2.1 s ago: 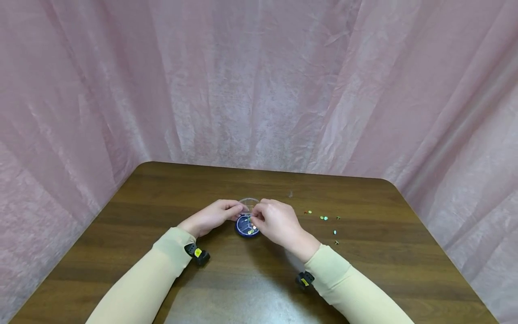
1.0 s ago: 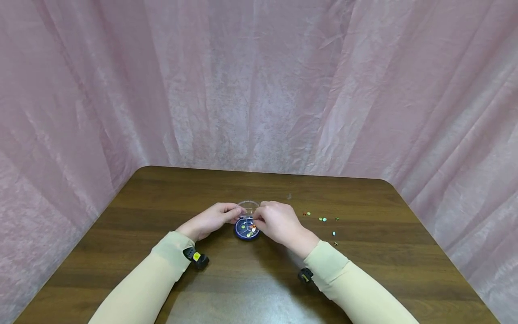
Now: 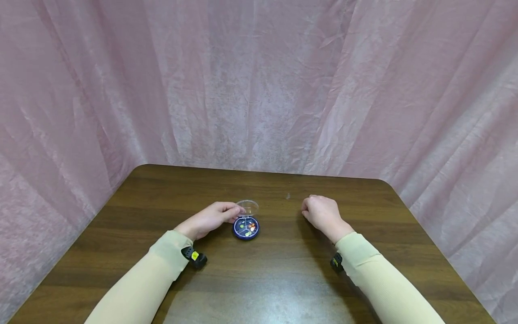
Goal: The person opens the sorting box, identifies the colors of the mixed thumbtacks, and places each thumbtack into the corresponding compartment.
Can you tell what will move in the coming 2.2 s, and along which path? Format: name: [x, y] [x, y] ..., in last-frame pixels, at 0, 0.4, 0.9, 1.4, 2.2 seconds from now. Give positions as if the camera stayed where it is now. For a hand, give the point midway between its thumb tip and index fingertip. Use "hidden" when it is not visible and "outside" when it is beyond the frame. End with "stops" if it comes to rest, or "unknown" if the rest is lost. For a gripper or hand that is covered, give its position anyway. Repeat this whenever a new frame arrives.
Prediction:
orange-red thumbtack: [302, 213] [302, 214] [298, 218] [296, 218] [282, 210]
right hand: [302, 213] [301, 213] [296, 216] [295, 217] [280, 210]

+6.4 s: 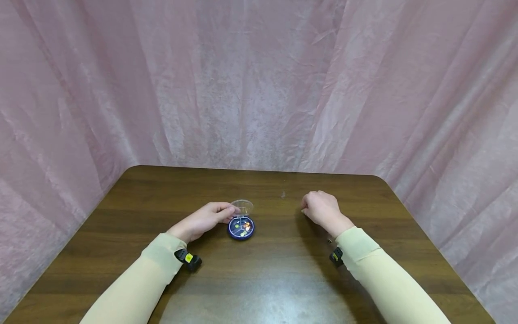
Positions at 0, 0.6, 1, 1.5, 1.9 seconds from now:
bright green thumbtack: hidden [302, 211] [302, 210] [298, 208] [281, 206]
right hand: [301, 210] [303, 210] [304, 210] [299, 206] [281, 206]

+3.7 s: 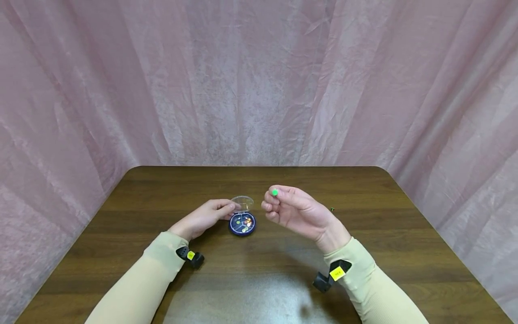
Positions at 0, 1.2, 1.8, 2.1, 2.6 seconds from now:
bright green thumbtack: [274, 193] [240, 217] [239, 221] stops
right hand: [274, 196] [240, 219] [238, 220] [237, 222] [260, 221]

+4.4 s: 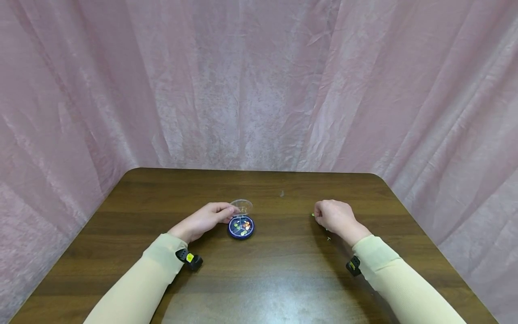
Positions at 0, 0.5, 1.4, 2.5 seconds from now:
mint green thumbtack: [316, 216] [316, 217] [300, 213] [267, 198]
right hand: [317, 217] [318, 218] [299, 213] [266, 200]

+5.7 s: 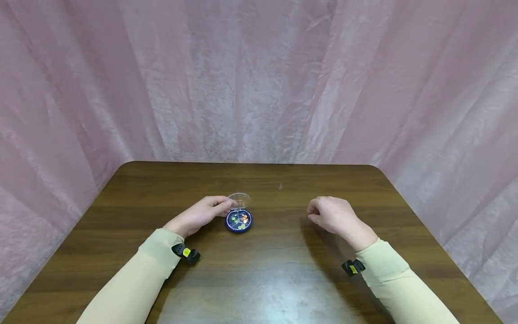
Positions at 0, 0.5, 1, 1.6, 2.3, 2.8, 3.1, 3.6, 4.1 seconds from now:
mint green thumbtack: hidden [325, 220] [325, 221] [327, 221] [330, 220] [331, 220] [333, 220] [307, 210] [280, 204]

